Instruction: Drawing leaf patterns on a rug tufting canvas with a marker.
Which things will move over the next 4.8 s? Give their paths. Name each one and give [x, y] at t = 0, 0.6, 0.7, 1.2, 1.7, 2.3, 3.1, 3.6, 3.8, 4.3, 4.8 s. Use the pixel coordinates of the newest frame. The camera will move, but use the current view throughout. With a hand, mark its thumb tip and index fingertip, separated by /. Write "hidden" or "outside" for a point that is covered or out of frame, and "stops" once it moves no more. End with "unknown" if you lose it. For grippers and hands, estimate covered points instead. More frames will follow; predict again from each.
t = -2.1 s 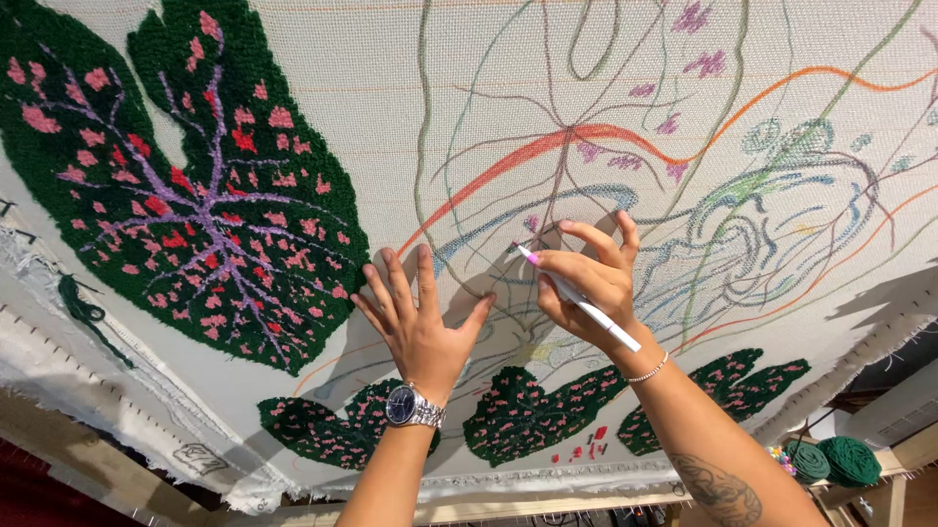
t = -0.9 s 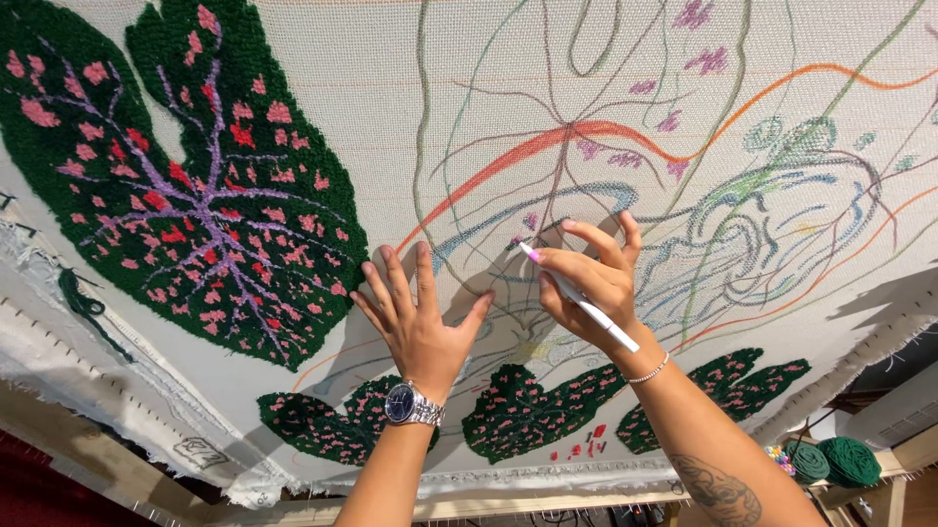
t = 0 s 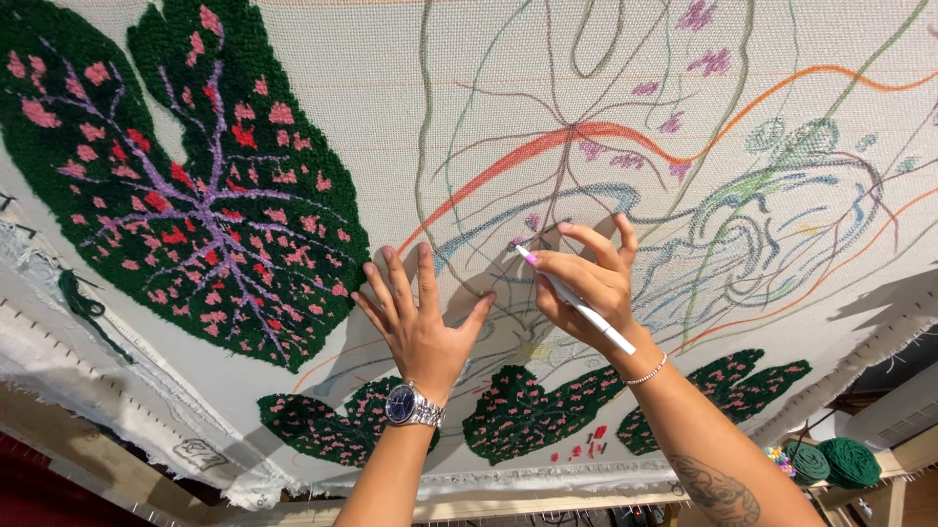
white marker with a pink-purple tip: [576, 302] [569, 305] [569, 304] [574, 306] [579, 307] [581, 305] [553, 300] stops
right hand: [539, 276]/[535, 260] [532, 279]/[525, 268] [534, 278]/[527, 264] [536, 280]/[531, 269] [544, 280]/[537, 270] [545, 275]/[541, 261] [516, 276]/[515, 257] [519, 276]/[517, 259] [518, 280]/[513, 261] [523, 279]/[517, 263] [523, 277]/[521, 260]

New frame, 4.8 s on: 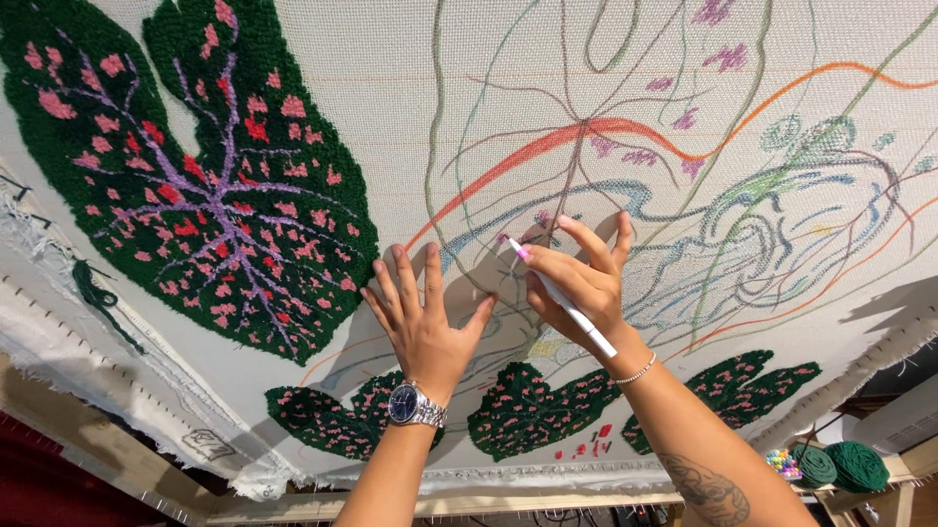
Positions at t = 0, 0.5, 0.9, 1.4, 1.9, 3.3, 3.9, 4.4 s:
white marker with a pink-purple tip: [563, 300] [553, 303] [552, 303] [558, 305] [557, 307] [594, 272] stops
right hand: [530, 275]/[528, 258] [520, 278]/[517, 264] [519, 279]/[517, 262] [525, 281]/[522, 266] [520, 283]/[519, 269] [561, 238]/[562, 222] [556, 240]/[557, 222] [554, 238]/[554, 220]

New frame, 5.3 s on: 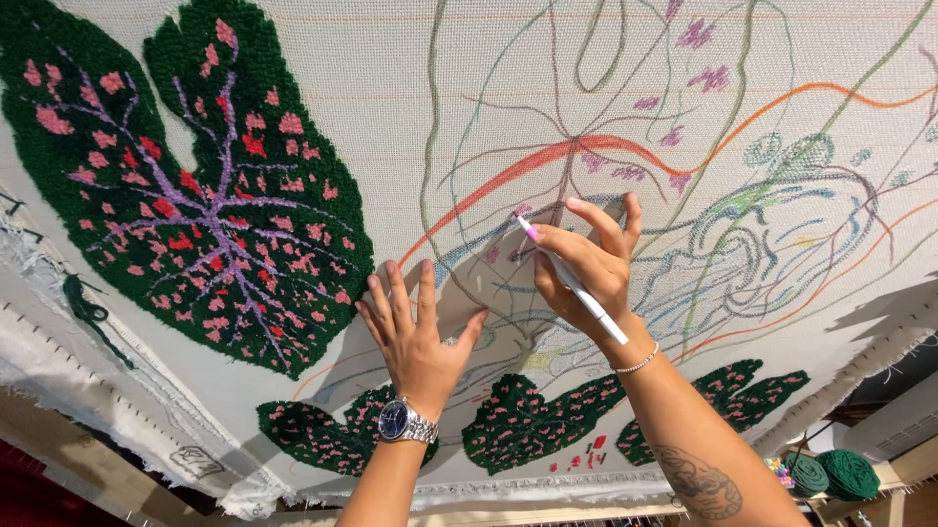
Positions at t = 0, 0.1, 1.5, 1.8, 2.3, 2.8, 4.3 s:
white marker with a pink-purple tip: [573, 283] [571, 284] [569, 283] [573, 282] [584, 282] [588, 276] [543, 243]
left hand: [482, 316]/[425, 265] [482, 317]/[425, 264] [481, 318]/[426, 265] [481, 316]/[424, 264] [481, 318]/[424, 263] [480, 318]/[424, 263] [450, 269]/[391, 216]
right hand: [537, 252]/[538, 238] [532, 254]/[531, 238] [533, 253]/[530, 238] [534, 252]/[533, 238] [544, 250]/[545, 236] [548, 245]/[549, 230] [500, 217]/[499, 194]

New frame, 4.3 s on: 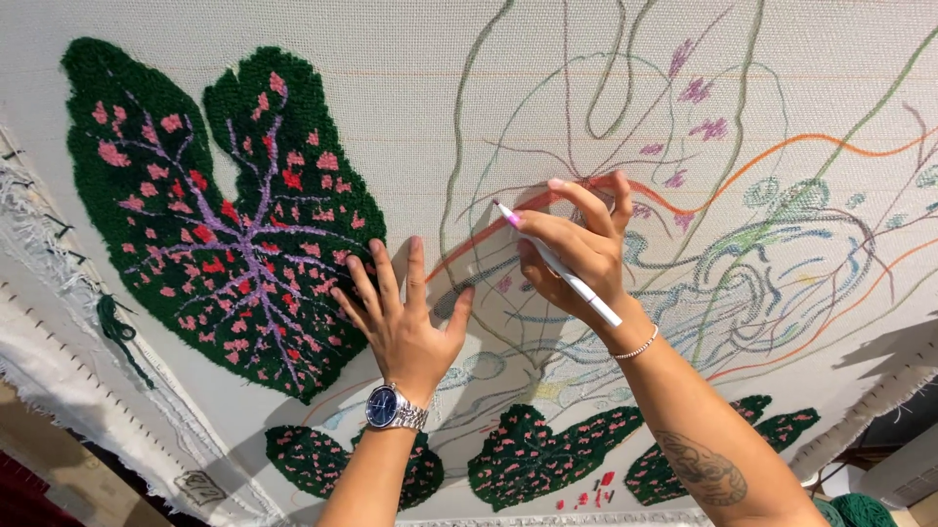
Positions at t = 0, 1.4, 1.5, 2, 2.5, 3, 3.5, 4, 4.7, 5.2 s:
white marker with a pink-purple tip: [560, 268] [553, 269] [556, 269] [562, 265] [561, 264] [564, 265] [566, 266] [570, 263] [569, 263] [578, 240]
right hand: [520, 244]/[519, 222] [506, 259]/[508, 226] [510, 249]/[514, 225] [515, 247]/[523, 219] [521, 239]/[522, 221] [516, 253]/[523, 220] [517, 254]/[527, 220] [523, 249]/[532, 216] [526, 241]/[532, 217] [539, 210]/[541, 191]

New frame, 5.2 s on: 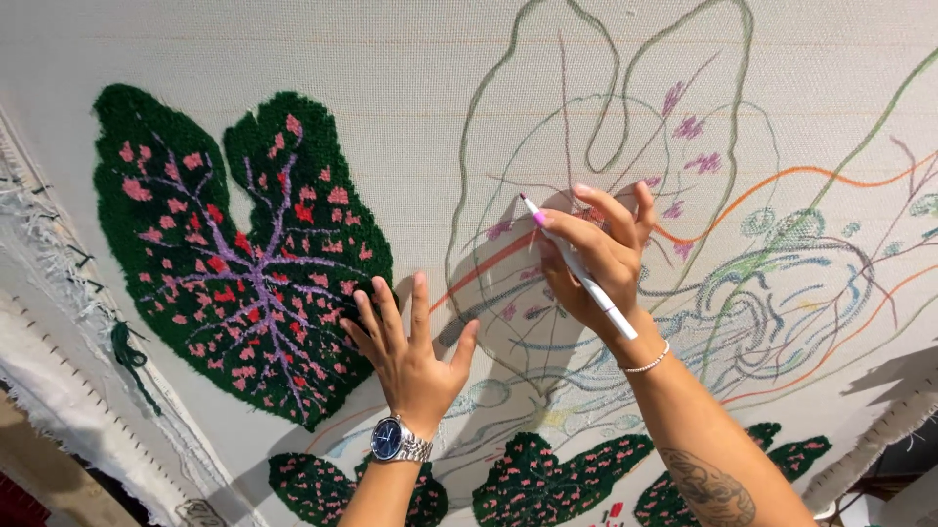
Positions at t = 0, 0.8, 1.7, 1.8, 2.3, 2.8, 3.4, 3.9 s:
white marker with a pink-purple tip: [580, 271] [571, 264] [569, 264] [573, 267] [587, 268] [584, 266] [593, 268] [603, 283]
right hand: [542, 242]/[544, 224] [531, 248]/[538, 217] [530, 239]/[535, 217] [531, 247]/[538, 218] [552, 238]/[553, 221] [548, 240]/[548, 220] [560, 239]/[560, 222] [568, 252]/[564, 238]

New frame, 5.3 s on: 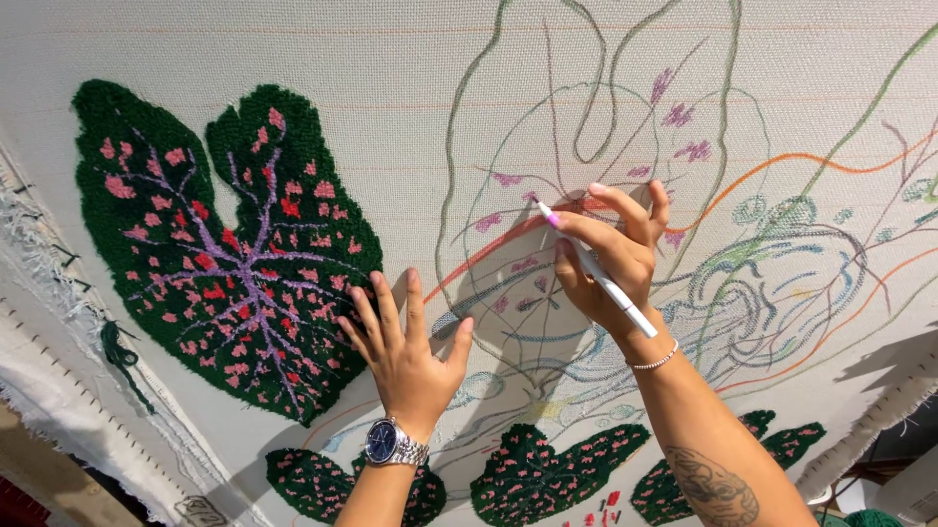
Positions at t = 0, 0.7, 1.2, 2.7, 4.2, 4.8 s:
white marker with a pink-purple tip: [596, 271] [599, 266] [603, 265] [621, 285] [695, 352] [692, 318]
left hand: [469, 322]/[411, 272] [523, 265]/[481, 199] [524, 261]/[497, 196] [520, 278]/[499, 221] [491, 324]/[489, 309] [503, 313]/[484, 312]
right hand: [562, 241]/[558, 225] [562, 234]/[561, 216] [564, 236]/[565, 218] [579, 251]/[579, 236] [662, 325]/[663, 308] [652, 294]/[651, 284]

